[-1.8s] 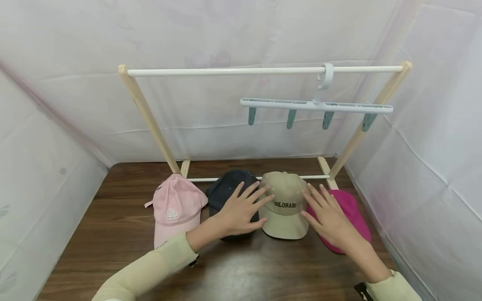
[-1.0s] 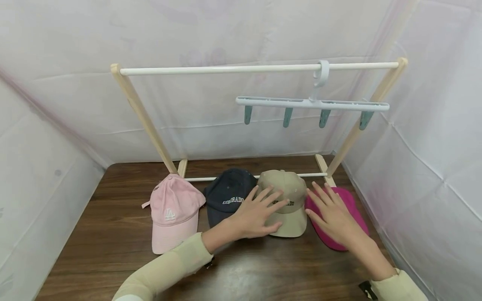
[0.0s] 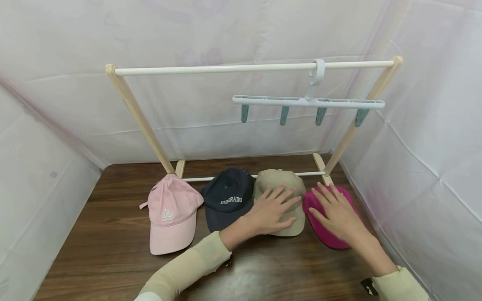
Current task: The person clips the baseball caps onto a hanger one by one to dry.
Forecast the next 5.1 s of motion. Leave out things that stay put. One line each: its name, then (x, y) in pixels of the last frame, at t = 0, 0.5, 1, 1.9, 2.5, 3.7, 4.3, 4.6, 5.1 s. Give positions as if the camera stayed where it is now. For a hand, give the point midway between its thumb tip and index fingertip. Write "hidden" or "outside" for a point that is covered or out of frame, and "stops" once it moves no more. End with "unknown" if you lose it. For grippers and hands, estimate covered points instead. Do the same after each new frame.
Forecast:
left hand: (293, 209) (300, 206) (310, 205) (317, 199) (318, 198) (315, 196) stops
right hand: (307, 200) (313, 202) (319, 202) (325, 196) (326, 192) (324, 195) (330, 194) stops

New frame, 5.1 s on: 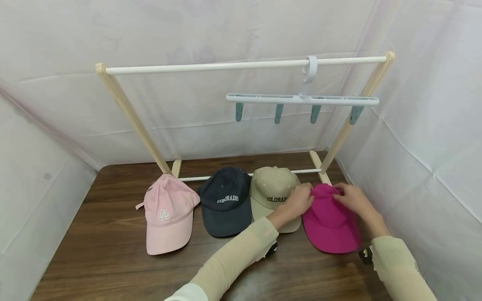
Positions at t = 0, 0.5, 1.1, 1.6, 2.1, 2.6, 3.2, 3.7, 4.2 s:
magenta baseball cap: (330, 217) (330, 220) (330, 217) (329, 213) (333, 207) (336, 197) (337, 186) (337, 180) (340, 170)
left hand: (308, 193) (311, 193) (314, 191) (313, 188) (315, 186) (320, 180) (321, 167) (325, 156) (333, 143)
right hand: (329, 193) (326, 193) (326, 188) (328, 183) (333, 178) (340, 171) (344, 159) (349, 150) (358, 142)

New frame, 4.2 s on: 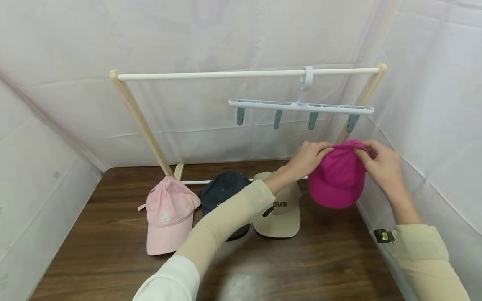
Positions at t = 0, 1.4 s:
left hand: (330, 148) (342, 136)

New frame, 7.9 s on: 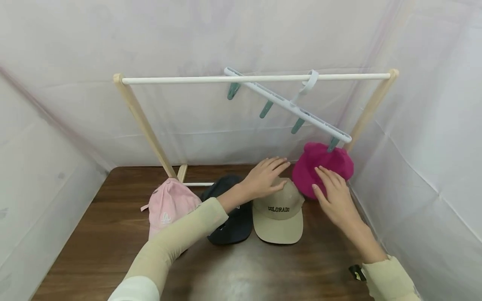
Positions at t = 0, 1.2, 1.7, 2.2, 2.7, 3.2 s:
left hand: (282, 172) (268, 178) (266, 180) stops
right hand: (309, 177) (288, 181) (283, 180) (277, 179) (276, 180) (275, 183)

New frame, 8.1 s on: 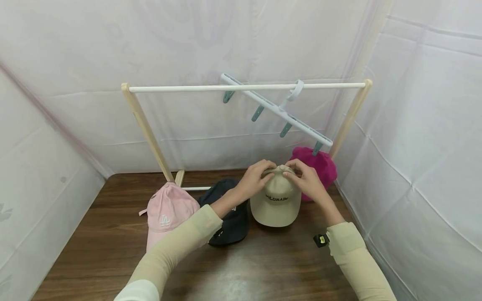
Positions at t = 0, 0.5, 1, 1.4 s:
beige Colorado baseball cap: (276, 197) (273, 190) (271, 182) (269, 178)
left hand: (271, 173) (270, 165) (269, 156) (270, 151)
right hand: (279, 171) (278, 163) (278, 155) (280, 152)

